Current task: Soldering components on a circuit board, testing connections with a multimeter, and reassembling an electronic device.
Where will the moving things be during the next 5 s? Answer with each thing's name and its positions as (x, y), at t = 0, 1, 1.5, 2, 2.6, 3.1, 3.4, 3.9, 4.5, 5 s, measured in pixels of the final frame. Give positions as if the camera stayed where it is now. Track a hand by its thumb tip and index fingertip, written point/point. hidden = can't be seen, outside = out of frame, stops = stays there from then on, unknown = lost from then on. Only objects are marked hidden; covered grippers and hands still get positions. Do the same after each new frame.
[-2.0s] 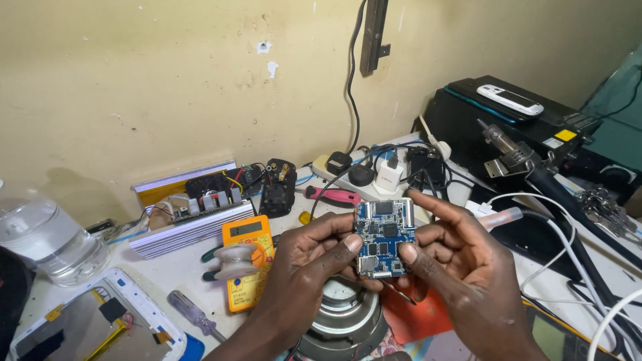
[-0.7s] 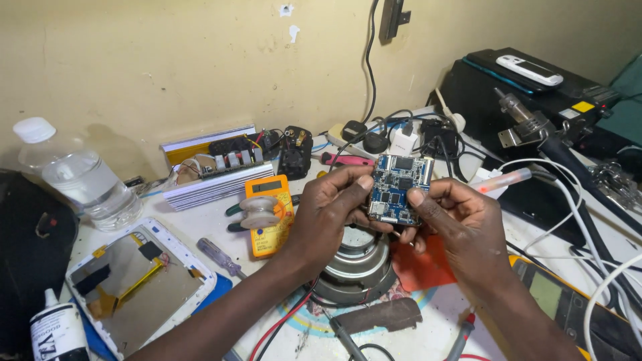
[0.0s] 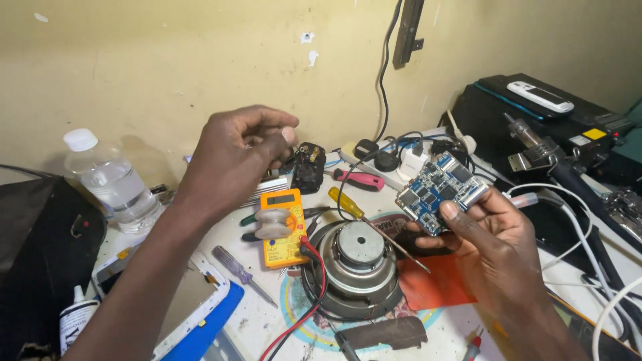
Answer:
blue circuit board: (441, 194) (441, 201) (432, 208) (433, 211) (427, 213) (421, 216) (428, 235) (459, 218) (478, 190) (417, 203)
white tablet frame with battery: (171, 296) (171, 296) (171, 296) (165, 307) (175, 320) (221, 222) (349, 245) (382, 249) (370, 256) (363, 258)
blue tablet back cover: (206, 323) (206, 323) (206, 323) (206, 323) (205, 274) (196, 264) stops
left hand: (293, 134)/(300, 129) (241, 178)/(234, 161) (188, 237)/(215, 229) (183, 265)/(198, 262) (169, 264)/(199, 269) (194, 186)/(213, 185) (310, 208)/(319, 199) (350, 212)/(357, 199) (341, 226)/(349, 204) (343, 225)/(344, 210)
right hand: (445, 209)/(452, 203) (448, 209)/(441, 199) (437, 213)/(428, 202) (437, 217)/(427, 206) (431, 215)/(429, 216) (426, 222)/(425, 189) (411, 226)/(405, 233) (448, 207)/(443, 202) (466, 202)/(465, 185) (420, 223)/(444, 181)

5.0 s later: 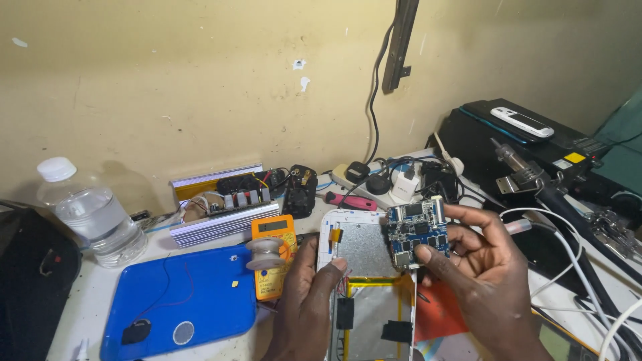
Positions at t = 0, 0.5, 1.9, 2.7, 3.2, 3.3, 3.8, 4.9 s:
blue circuit board: (417, 232) (387, 240) (363, 248) (369, 257) (409, 228) (400, 242) (398, 237) (367, 254)
left hand: (343, 255)/(342, 238) (338, 248)/(328, 224) (350, 256)/(343, 223) (343, 290)/(335, 224) (343, 289)/(322, 238) (342, 290)/(317, 246) (344, 285)/(351, 265) (348, 270)/(323, 237)
right hand: (422, 252)/(443, 208) (403, 251)/(402, 205) (390, 240)/(386, 236) (387, 269)/(394, 239) (416, 249)/(419, 187) (408, 247)/(408, 210) (405, 250)/(419, 208) (382, 245)/(382, 221)

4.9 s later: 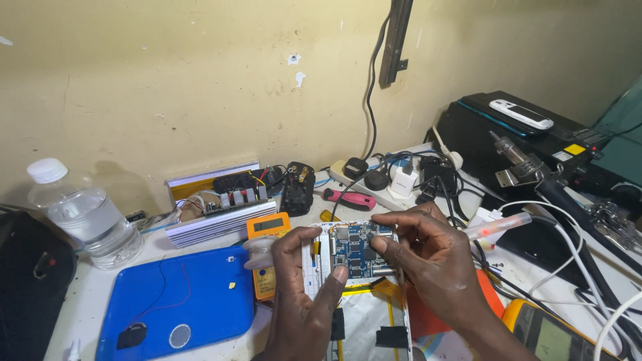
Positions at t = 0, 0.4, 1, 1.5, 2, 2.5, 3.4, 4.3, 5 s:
blue circuit board: (361, 251) (360, 251) (357, 255) (356, 251) (357, 255) (357, 256) (345, 247) (289, 190) (339, 234)
white tablet frame with battery: (359, 301) (358, 301) (357, 302) (357, 300) (355, 304) (356, 307) (345, 301) (299, 253) (329, 295)
left hand: (342, 268)/(317, 234) (329, 262)/(328, 233) (324, 261)/(317, 225) (333, 254)/(316, 221) (342, 253)/(323, 224) (350, 255)/(329, 227) (337, 249)/(305, 214) (280, 197)/(274, 174) (326, 231)/(322, 204)
right hand: (376, 242)/(377, 217) (375, 240)/(374, 219) (374, 251)/(373, 224) (376, 246)/(379, 217) (373, 250)/(379, 218) (379, 253)/(387, 221) (488, 261)/(483, 258) (458, 280)/(441, 261) (460, 270)/(441, 260)

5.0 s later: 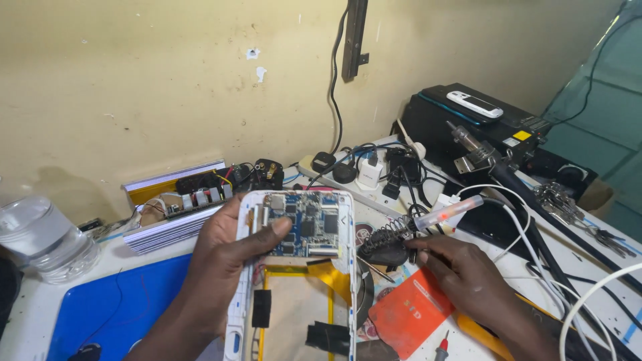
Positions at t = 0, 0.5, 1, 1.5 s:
blue circuit board: (302, 225) (319, 250) (204, 151) (157, 137)
white tablet frame with battery: (294, 286) (308, 297) (222, 221) (191, 193)
left hand: (288, 222)/(284, 197) (312, 240)/(305, 226) (188, 160)/(193, 148) (153, 143)/(122, 135)
right hand: (423, 252)/(407, 245) (426, 254)/(403, 245) (413, 269)/(407, 273) (378, 272)/(369, 260)

